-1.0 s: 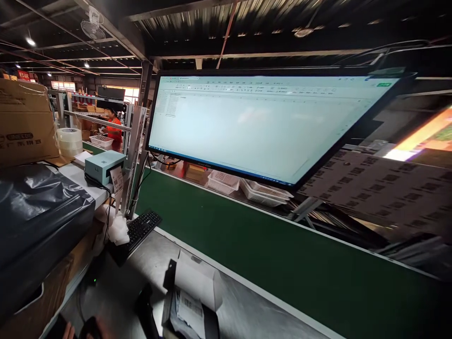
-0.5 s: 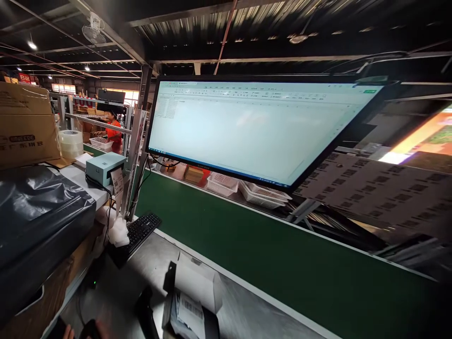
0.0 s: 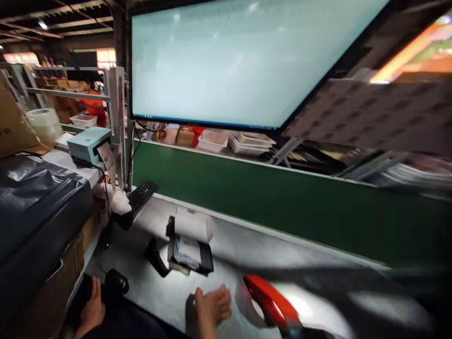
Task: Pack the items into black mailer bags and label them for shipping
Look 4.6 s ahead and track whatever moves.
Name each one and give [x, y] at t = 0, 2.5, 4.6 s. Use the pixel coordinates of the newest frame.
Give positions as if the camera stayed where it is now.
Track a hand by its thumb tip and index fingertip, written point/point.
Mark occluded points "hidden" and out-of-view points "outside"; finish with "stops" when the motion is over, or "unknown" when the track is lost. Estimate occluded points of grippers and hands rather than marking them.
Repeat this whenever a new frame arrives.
small black product box: [189, 250] [206, 254] [210, 251]
black handheld barcode scanner: [156, 257] hidden [253, 285]
left hand: [99, 308]/[103, 281] [178, 250]/[181, 237] [178, 258]/[169, 235]

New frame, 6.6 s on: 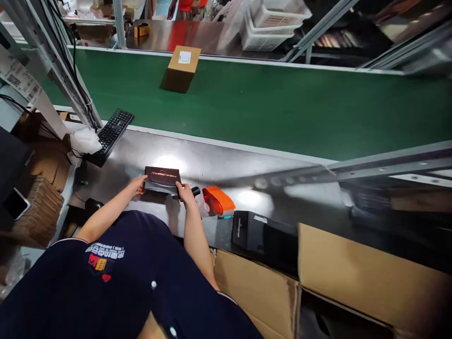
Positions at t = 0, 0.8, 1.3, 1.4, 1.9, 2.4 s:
left hand: [148, 175]/[147, 185] [148, 176]/[148, 184] [145, 186]/[144, 191] [146, 189]/[145, 193] [147, 190]/[146, 195] [146, 192]/[145, 176]

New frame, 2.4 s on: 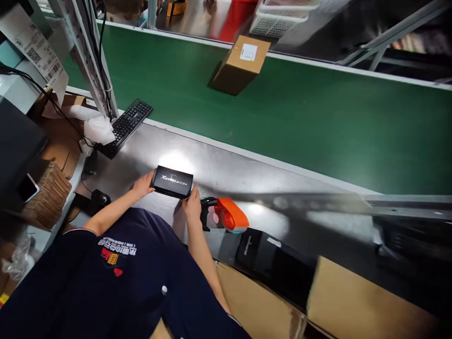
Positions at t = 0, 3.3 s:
right hand: [185, 200]/[194, 185] [179, 192]/[180, 191]

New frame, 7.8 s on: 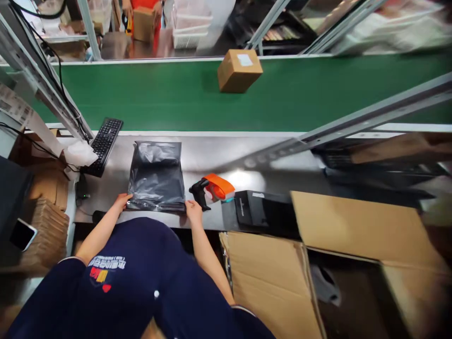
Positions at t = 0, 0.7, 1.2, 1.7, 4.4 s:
left hand: [137, 194]/[132, 197] [135, 206]/[132, 208] [135, 203]/[131, 204] [152, 209]/[149, 199] [112, 185]/[115, 175]
right hand: [186, 200]/[185, 202] [132, 203]/[131, 204] [158, 200]/[158, 205] outside [245, 261]/[258, 255]

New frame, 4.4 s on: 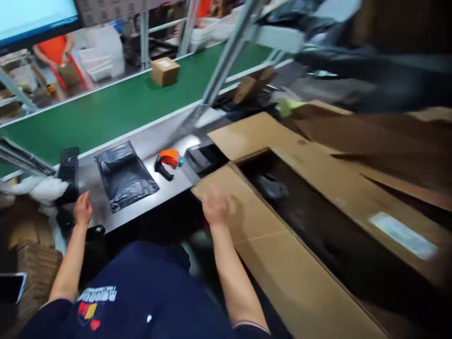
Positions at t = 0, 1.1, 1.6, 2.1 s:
black plastic mailer bag: [126, 175] [124, 171] [123, 167] [124, 167]
left hand: [91, 201]/[89, 192] [109, 192]/[111, 195] [99, 175]/[103, 180] [102, 172]/[102, 175]

